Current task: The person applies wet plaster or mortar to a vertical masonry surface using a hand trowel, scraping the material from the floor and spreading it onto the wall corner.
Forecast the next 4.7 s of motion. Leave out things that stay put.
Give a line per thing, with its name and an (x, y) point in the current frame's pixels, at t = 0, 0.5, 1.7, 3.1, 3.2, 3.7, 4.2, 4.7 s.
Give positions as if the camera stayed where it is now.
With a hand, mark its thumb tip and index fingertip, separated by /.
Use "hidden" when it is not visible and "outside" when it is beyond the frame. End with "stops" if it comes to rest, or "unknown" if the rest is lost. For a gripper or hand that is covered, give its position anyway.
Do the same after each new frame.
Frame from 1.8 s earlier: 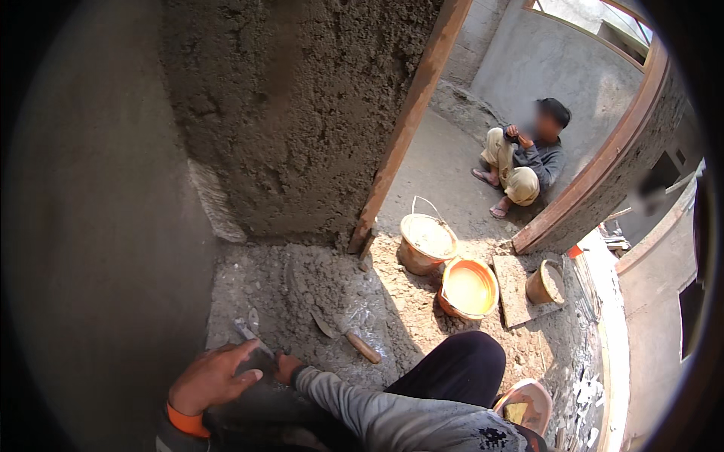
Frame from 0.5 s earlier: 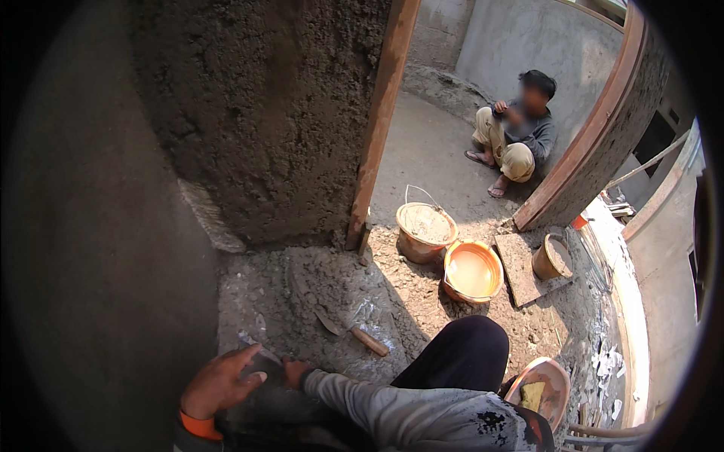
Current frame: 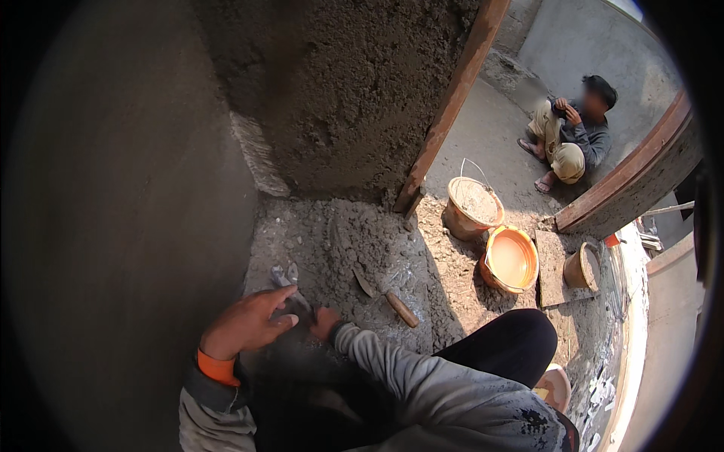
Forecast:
pointed trowel with wooden handle: (382, 293) (382, 293) (377, 300) (308, 224) (301, 237) (295, 223) (294, 233) (304, 265)
mortar-stained hammer: (296, 295) (399, 259) (443, 310) stops
left hand: (296, 322)/(294, 287) (328, 322)/(332, 291) (268, 338)/(266, 313) (261, 410)/(246, 371) (259, 408)/(243, 370) (265, 402)/(250, 367) (261, 402)/(245, 367) (253, 392)/(252, 360)
right hand: (308, 324)/(314, 317) (435, 281)/(442, 267) (389, 321)/(393, 317) (324, 250)/(323, 237) (320, 250)/(319, 242) (309, 244)/(313, 237) (312, 251)/(317, 246) (317, 290)/(320, 282)

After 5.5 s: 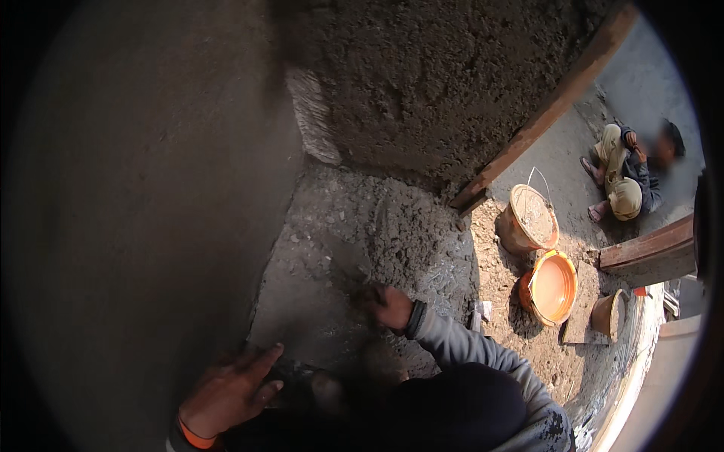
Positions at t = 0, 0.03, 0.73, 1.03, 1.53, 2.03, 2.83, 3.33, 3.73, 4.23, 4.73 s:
pointed trowel with wooden handle: (364, 280) (355, 278) (379, 193) (367, 245) (347, 222) (349, 264) (331, 235) (332, 263) (320, 318) (318, 301) (325, 277)
left hand: (277, 389)/(271, 350) (275, 390)/(269, 350) (274, 395)/(270, 355) (272, 395)/(266, 356) (271, 398)/(265, 359) (274, 397)/(269, 357) (274, 403)/(267, 361) (238, 389)/(222, 346) (242, 394)/(226, 352) (244, 402)/(226, 360) (248, 407)/(232, 364)
right hand: (363, 303)/(363, 293) (367, 301)/(366, 290) (402, 216)/(404, 210) (396, 256)/(397, 249) (364, 246)/(370, 238) (369, 289)/(369, 278) (342, 266)/(340, 247) (344, 293)/(338, 272) (345, 327)/(332, 307) (343, 312)/(334, 298) (347, 289)/(341, 274)

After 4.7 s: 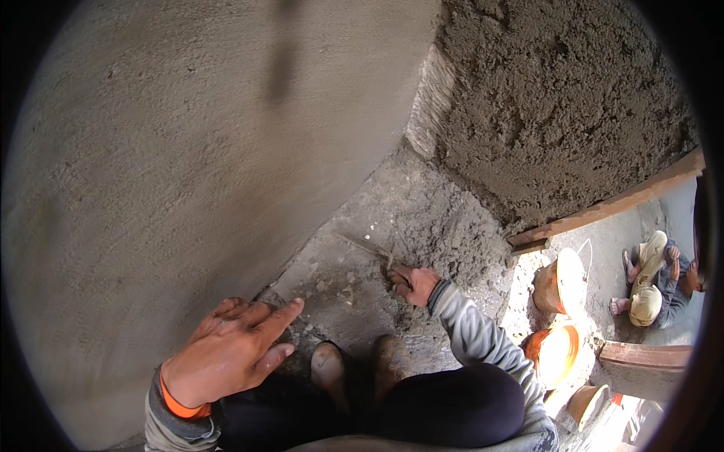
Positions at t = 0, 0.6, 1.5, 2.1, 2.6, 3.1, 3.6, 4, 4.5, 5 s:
pointed trowel with wooden handle: (387, 259) (439, 242) (537, 280) (390, 294) (368, 293) (351, 307) (340, 311) (331, 312) (367, 317) (367, 301)
left hand: (289, 354)/(296, 304) (284, 348)/(297, 305) (333, 357)/(358, 318) (325, 358)/(347, 322) (304, 339)/(318, 299) (271, 331)/(271, 282) (278, 367)/(274, 312) (288, 364)/(287, 310) (286, 356)/(284, 303) (282, 401)/(279, 348)
right hand: (402, 278)/(401, 263) (389, 267)/(392, 259) (437, 299)/(454, 280) (396, 315)/(402, 304) (382, 314)/(390, 297) (372, 330)/(376, 317) (353, 324)/(358, 313) (339, 326)/(345, 312) (382, 329)/(382, 315) (372, 331)/(375, 320)

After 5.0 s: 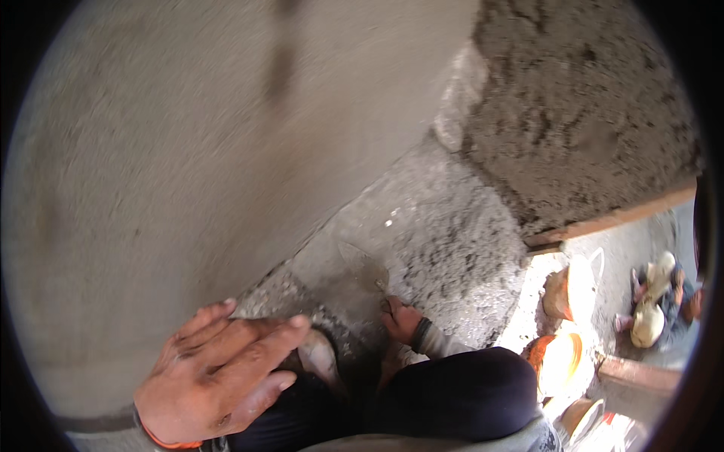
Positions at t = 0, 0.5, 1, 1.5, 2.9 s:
pointed trowel with wooden handle: (379, 285) (420, 293) (402, 288) (408, 289) (458, 326)
left hand: (289, 386)/(290, 328) (326, 311)/(347, 269) (324, 311)/(351, 274) (321, 321)/(344, 277) (95, 229)/(94, 175)
right hand: (380, 319)/(382, 308) (351, 302)/(356, 290) (337, 303)/(339, 295) (364, 302)/(373, 284) (489, 366)/(496, 367)

